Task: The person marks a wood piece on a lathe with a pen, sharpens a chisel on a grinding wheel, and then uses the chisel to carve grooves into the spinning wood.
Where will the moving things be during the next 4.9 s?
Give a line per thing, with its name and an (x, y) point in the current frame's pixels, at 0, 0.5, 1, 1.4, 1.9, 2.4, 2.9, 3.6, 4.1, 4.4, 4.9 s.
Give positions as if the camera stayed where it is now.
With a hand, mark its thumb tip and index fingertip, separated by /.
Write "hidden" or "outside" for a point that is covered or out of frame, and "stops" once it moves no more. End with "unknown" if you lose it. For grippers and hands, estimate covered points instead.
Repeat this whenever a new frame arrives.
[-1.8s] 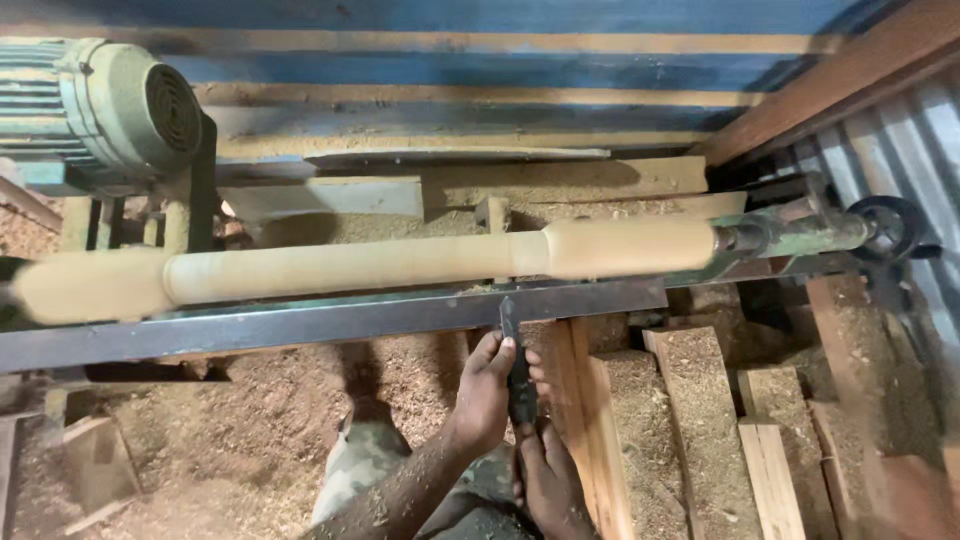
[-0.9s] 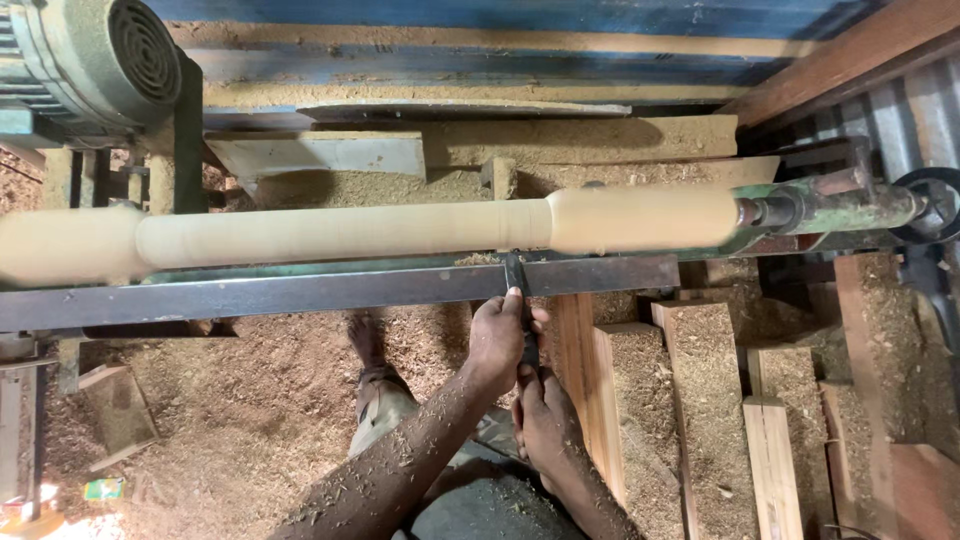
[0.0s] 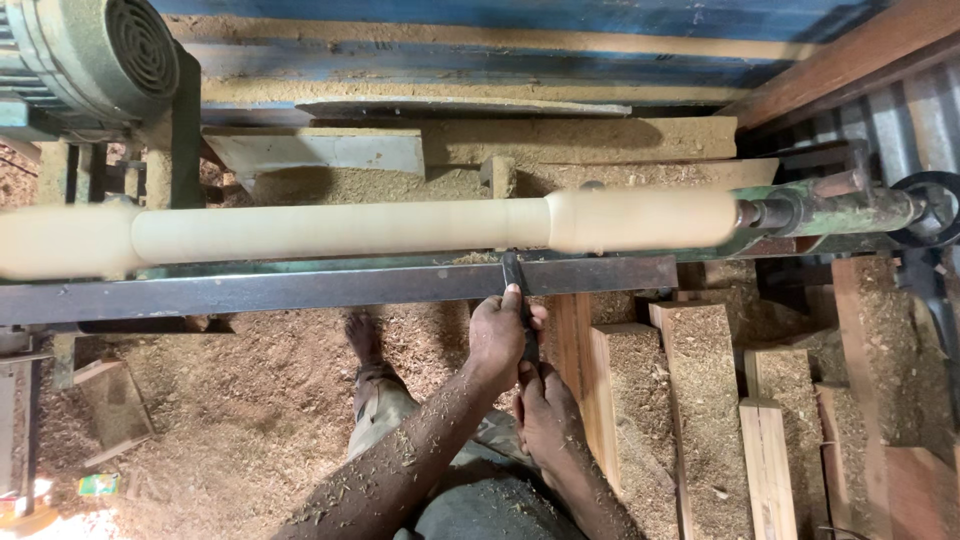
right hand: (526, 363)/(516, 386) (527, 362)/(517, 391) (526, 364)/(519, 390) (545, 360)/(535, 379) (530, 359)/(523, 382) (511, 371)/(507, 377) (521, 364)/(512, 381) (531, 361)/(523, 377) (527, 363)/(519, 379) (514, 372)/(509, 381) (512, 368)/(501, 383)

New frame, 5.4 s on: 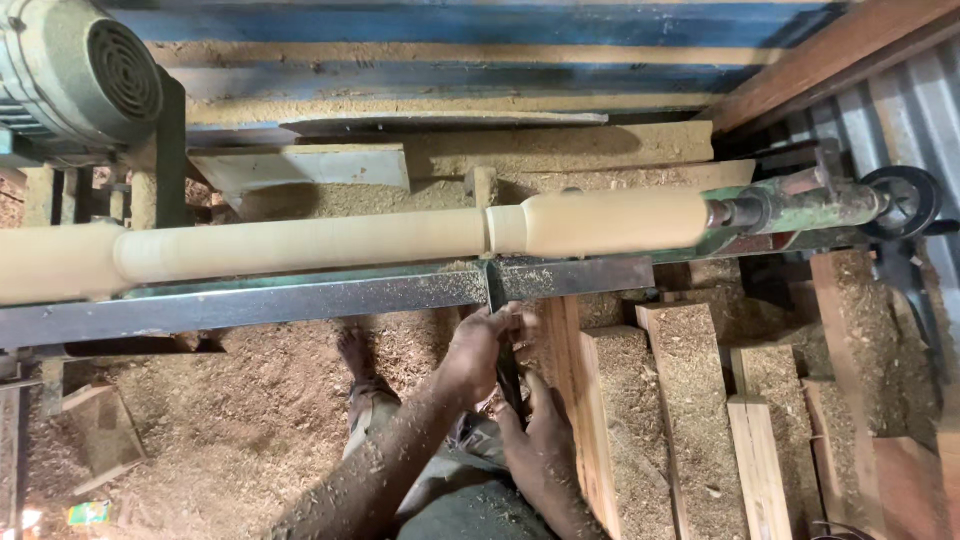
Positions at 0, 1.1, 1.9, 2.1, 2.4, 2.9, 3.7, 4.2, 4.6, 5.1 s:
dark metal woodturning chisel: (506, 354) (504, 342) (517, 340) (519, 338) (510, 340) (499, 340) (511, 337) stops
left hand: (502, 310)/(521, 310) (492, 293)/(513, 308) (497, 296)/(517, 308) (496, 289)/(518, 308) stops
right hand: (505, 403)/(528, 373) (497, 386)/(497, 386) (526, 377)/(523, 391) (527, 374)/(526, 391) (511, 378)/(504, 387) (493, 379)/(487, 395) (510, 373)/(505, 387) stops

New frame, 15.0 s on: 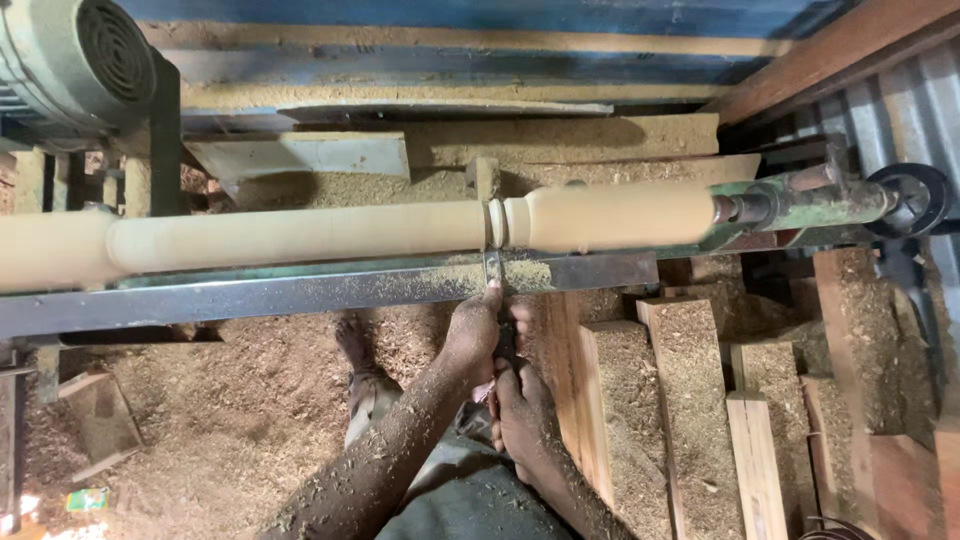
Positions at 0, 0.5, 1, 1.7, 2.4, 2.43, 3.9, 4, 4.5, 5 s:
dark metal woodturning chisel: (504, 334) (504, 335) (535, 327) (530, 325) (510, 335) (510, 335) (525, 325) (525, 327) (526, 328) (517, 332)
left hand: (489, 281)/(516, 303) (500, 290)/(518, 304) (508, 284)/(525, 299) (501, 280)/(523, 291) (513, 287)/(529, 304) (513, 286)/(529, 304) (513, 277)/(533, 306) (513, 275)/(532, 304) (512, 277)/(530, 303) (496, 284)/(511, 302)
right hand: (502, 363)/(494, 377) (504, 373)/(494, 378) (542, 361)/(538, 362) (534, 346)/(526, 355) (499, 373)/(490, 387) (499, 370)/(489, 386) (522, 368)/(518, 379) (523, 368)/(518, 376) (528, 372)/(523, 380) (523, 373)/(517, 384)

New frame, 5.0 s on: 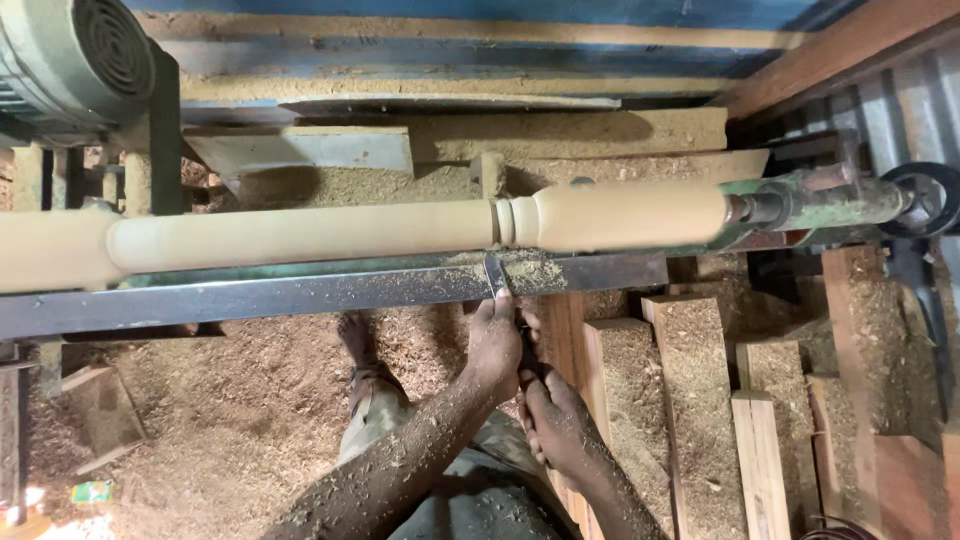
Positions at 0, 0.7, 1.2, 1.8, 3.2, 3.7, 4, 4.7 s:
dark metal woodturning chisel: (523, 339) (513, 337) (507, 331) (499, 334) (497, 336) (493, 335) (491, 332) (518, 335)
right hand: (530, 381)/(523, 392) (509, 376)/(503, 384) (506, 375)/(500, 383) (488, 372)/(487, 379) (488, 370)/(484, 374) (483, 368)/(477, 373) (478, 370)/(485, 364) (516, 380)/(509, 377)

